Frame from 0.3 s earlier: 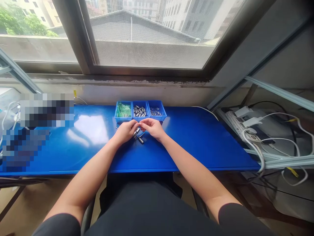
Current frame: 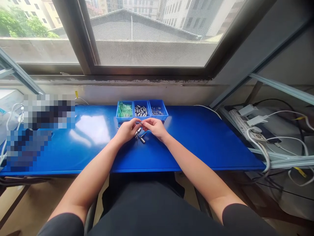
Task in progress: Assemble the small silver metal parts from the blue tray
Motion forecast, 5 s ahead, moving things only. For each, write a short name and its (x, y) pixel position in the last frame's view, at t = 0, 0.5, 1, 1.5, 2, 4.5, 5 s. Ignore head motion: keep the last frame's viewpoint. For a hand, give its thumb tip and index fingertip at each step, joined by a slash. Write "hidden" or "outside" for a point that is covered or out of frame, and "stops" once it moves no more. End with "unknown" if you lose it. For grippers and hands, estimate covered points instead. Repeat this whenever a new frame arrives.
small silver metal sleeve: (141, 123) (141, 123) (141, 123) (141, 124) (147, 112) hidden hidden
left hand: (141, 125)/(141, 124) (140, 124)/(141, 124) (143, 128)/(141, 124) (140, 124)/(140, 128) stops
right hand: (142, 123)/(142, 124) (141, 123)/(141, 124) (141, 123)/(142, 126) (143, 123)/(144, 123) (149, 115)/(150, 112) unknown

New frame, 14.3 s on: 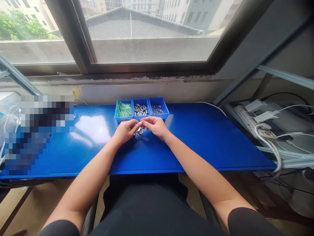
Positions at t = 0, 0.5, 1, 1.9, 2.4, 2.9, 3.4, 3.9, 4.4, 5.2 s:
left hand: (141, 125)/(140, 127) (140, 124)/(139, 124) (140, 124)/(139, 124) (141, 125)/(140, 121) (140, 123)/(139, 123) (140, 124)/(140, 120) (141, 125)/(140, 121) stops

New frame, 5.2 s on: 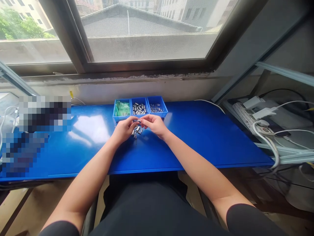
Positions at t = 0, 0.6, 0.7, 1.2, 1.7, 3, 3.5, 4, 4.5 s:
right hand: (139, 120)/(139, 121) (139, 121)/(139, 120) (139, 121)/(139, 120) (139, 121)/(140, 120) (141, 119)/(143, 118) (146, 125)/(142, 121) stops

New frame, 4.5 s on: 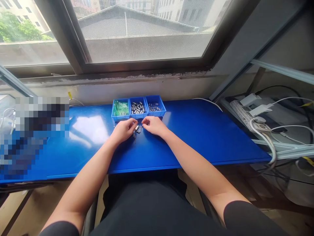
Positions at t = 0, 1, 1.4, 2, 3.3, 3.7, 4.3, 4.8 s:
right hand: (144, 126)/(142, 125) (145, 126)/(142, 126) (145, 126)/(142, 126) (144, 128)/(143, 128) (144, 128)/(142, 128) (145, 128)/(140, 124) (144, 124)/(139, 122) (146, 117)/(143, 114)

